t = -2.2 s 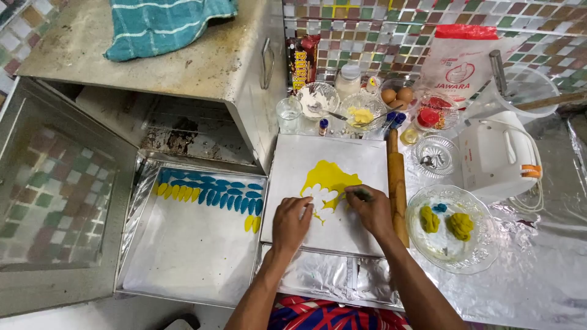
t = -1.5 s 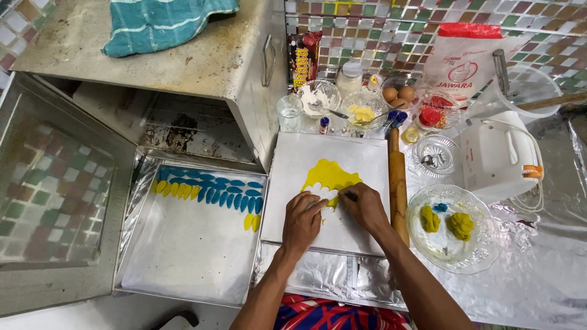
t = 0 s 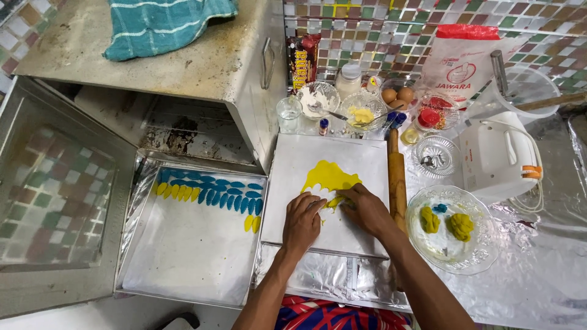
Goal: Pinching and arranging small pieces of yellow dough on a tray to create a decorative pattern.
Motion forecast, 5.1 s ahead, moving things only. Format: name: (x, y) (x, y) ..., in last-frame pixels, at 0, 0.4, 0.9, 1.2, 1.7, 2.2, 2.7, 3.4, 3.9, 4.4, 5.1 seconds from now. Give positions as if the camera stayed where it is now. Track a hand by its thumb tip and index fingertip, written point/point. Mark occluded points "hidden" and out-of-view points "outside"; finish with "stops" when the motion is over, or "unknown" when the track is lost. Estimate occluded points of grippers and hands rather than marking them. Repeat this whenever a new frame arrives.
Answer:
small metal leaf-shaped cutter: (338, 201) (348, 195) (336, 201) (336, 202) (335, 202) (336, 203) (333, 203) stops
right hand: (346, 207)/(339, 193) (349, 203)/(343, 189) (345, 209)/(340, 197) (344, 210)/(338, 198) (344, 209)/(339, 197) (343, 209)/(338, 199) (346, 210)/(341, 206) (347, 215)/(340, 205) stops

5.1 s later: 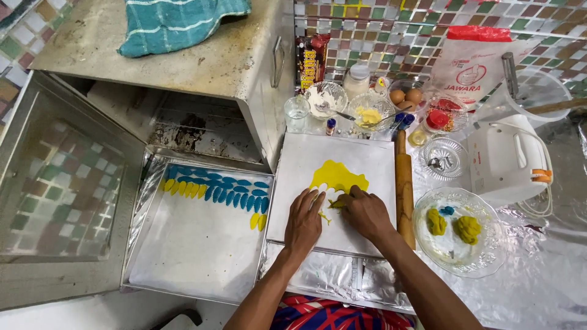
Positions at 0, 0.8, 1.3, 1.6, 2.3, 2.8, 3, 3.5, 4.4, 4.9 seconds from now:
small metal leaf-shaped cutter: (337, 204) (338, 207) (337, 205) (335, 207) (336, 206) (338, 203) (332, 206) (337, 198) (346, 197) (347, 197)
yellow leaf-shaped dough piece: (336, 204) (335, 205) (334, 204) (331, 205) (337, 208) (336, 202) (328, 203) (317, 205) (298, 192) (247, 206)
left hand: (316, 212)/(324, 194) (328, 212)/(325, 194) (324, 210)/(324, 201) (326, 212)/(326, 210) (324, 213)/(321, 192) (326, 213)/(324, 206) (330, 219)/(327, 200) (326, 213)/(330, 206) (293, 191)/(303, 186) (243, 210)/(242, 202)
right hand: (347, 209)/(344, 202) (341, 214)/(341, 203) (337, 212)/(339, 203) (332, 215)/(334, 204) (339, 207)/(337, 205) (342, 203)/(339, 208) (331, 212)/(330, 201) (341, 206)/(342, 194) (348, 203)/(352, 195) (348, 203)/(352, 196)

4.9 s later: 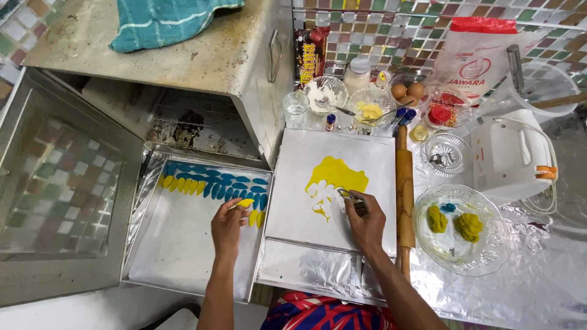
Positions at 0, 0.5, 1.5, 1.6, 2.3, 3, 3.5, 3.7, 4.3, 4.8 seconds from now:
yellow leaf-shaped dough piece: (245, 203) (241, 213) (244, 216) stops
left hand: (241, 206)/(241, 199) (237, 219)/(236, 210) (242, 225)/(240, 218) (244, 225)/(241, 218) (241, 225)/(236, 216) (245, 221)/(242, 214) (246, 219)/(243, 214) (236, 218)/(236, 214) (253, 213)/(253, 211) (362, 238)/(370, 240)
right hand: (347, 200)/(352, 193) (348, 201)/(352, 193) (348, 200)/(351, 192) (347, 200)/(351, 192) (348, 200)/(352, 192) (348, 200)/(352, 192) (349, 200)/(352, 192) (349, 200)/(353, 192) (351, 199)/(354, 192) (361, 198)/(363, 191)

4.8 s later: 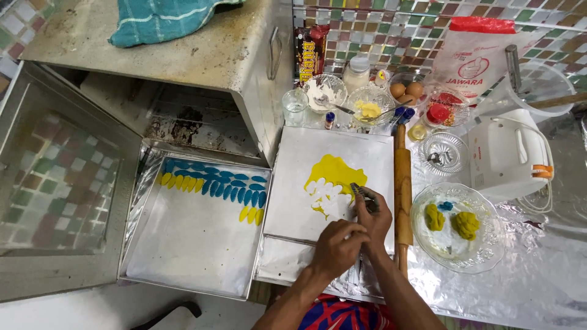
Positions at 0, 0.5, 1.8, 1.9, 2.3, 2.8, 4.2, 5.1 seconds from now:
small metal leaf-shaped cutter: (356, 191) (355, 189) (364, 182) (362, 182) (366, 180) (362, 184) stops
left hand: (360, 235)/(369, 238) (327, 180)/(334, 176) (296, 179)/(303, 167) stops
right hand: (360, 196)/(361, 189) (359, 195)/(362, 187) (363, 186)/(362, 176) (363, 189)/(357, 179) (375, 186)/(369, 183) (372, 193)/(366, 185) (366, 194)/(358, 188) (356, 201)/(361, 181)

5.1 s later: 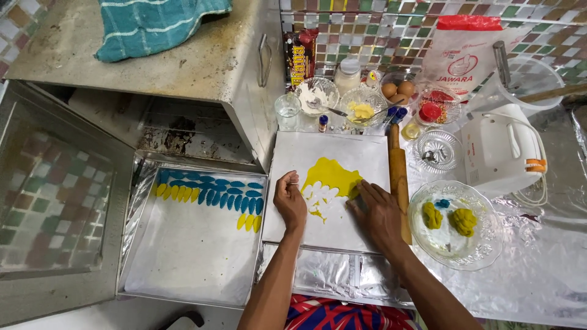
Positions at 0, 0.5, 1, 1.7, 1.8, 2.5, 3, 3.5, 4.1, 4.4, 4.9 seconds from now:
left hand: (291, 186)/(295, 174) (291, 186)/(295, 174) (291, 186)/(295, 174) (292, 186)/(295, 174) (294, 185)/(298, 174) (353, 211)/(362, 190) (352, 212)/(364, 191) (342, 205)/(350, 183) (339, 203)/(347, 185) (339, 202)/(345, 185) (337, 197)/(341, 187)
right hand: (353, 204)/(357, 184) (350, 201)/(363, 185) (349, 201)/(362, 182) (349, 200)/(350, 188) (348, 201)/(349, 189) (357, 213)/(352, 195) (355, 214)/(353, 195) (347, 208)/(358, 186) (352, 203)/(360, 175) (352, 200)/(364, 171) (345, 201)/(369, 176)

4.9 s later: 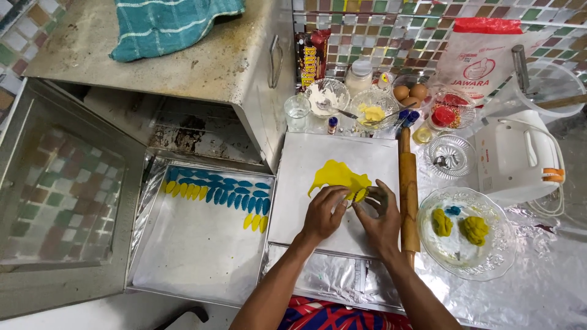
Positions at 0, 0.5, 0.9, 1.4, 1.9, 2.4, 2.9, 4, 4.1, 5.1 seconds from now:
small metal leaf-shaped cutter: (360, 194) (355, 195) (355, 197) (369, 197) (382, 198) (387, 197) (385, 198) (372, 211) stops
left hand: (344, 201)/(350, 191) (346, 201)/(346, 202) (345, 201)/(347, 200) (348, 201)/(349, 201) (349, 205)/(348, 205) (349, 208)/(347, 211) (352, 207)/(339, 212) (353, 205)/(353, 190) (355, 206)/(355, 193) (351, 203)/(350, 196)
right hand: (353, 205)/(378, 181) (349, 210)/(367, 185) (356, 200)/(352, 191) (357, 198)/(357, 198) (365, 193)/(363, 191) (369, 191)/(367, 192) (367, 193)/(364, 191) (365, 193)/(363, 203) stops

